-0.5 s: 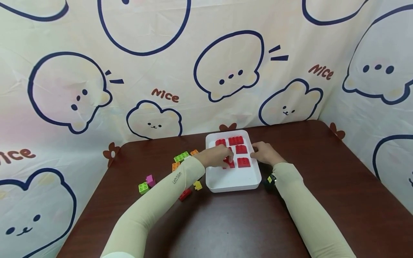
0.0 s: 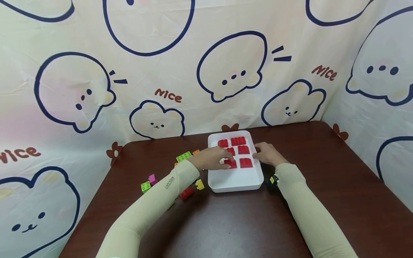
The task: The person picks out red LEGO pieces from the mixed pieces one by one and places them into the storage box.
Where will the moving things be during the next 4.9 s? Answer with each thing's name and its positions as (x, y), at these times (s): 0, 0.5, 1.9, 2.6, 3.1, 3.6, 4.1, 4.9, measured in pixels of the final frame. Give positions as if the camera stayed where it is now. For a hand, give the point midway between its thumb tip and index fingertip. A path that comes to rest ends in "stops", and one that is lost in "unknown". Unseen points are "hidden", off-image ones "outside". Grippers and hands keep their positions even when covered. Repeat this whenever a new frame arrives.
left hand: (228, 166) (221, 166) (197, 174) (188, 183) (187, 189) (184, 194) stops

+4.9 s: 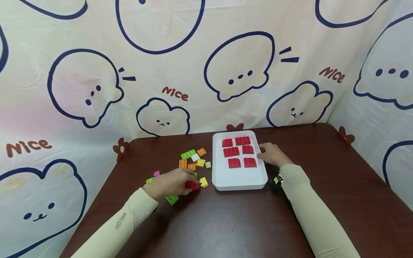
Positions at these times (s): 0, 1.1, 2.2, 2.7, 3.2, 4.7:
red LEGO brick: (192, 186) (203, 172) (227, 167) (232, 168) (237, 171) (240, 176)
left hand: (191, 190) (203, 177) (225, 172) (231, 173) (236, 176) (239, 180)

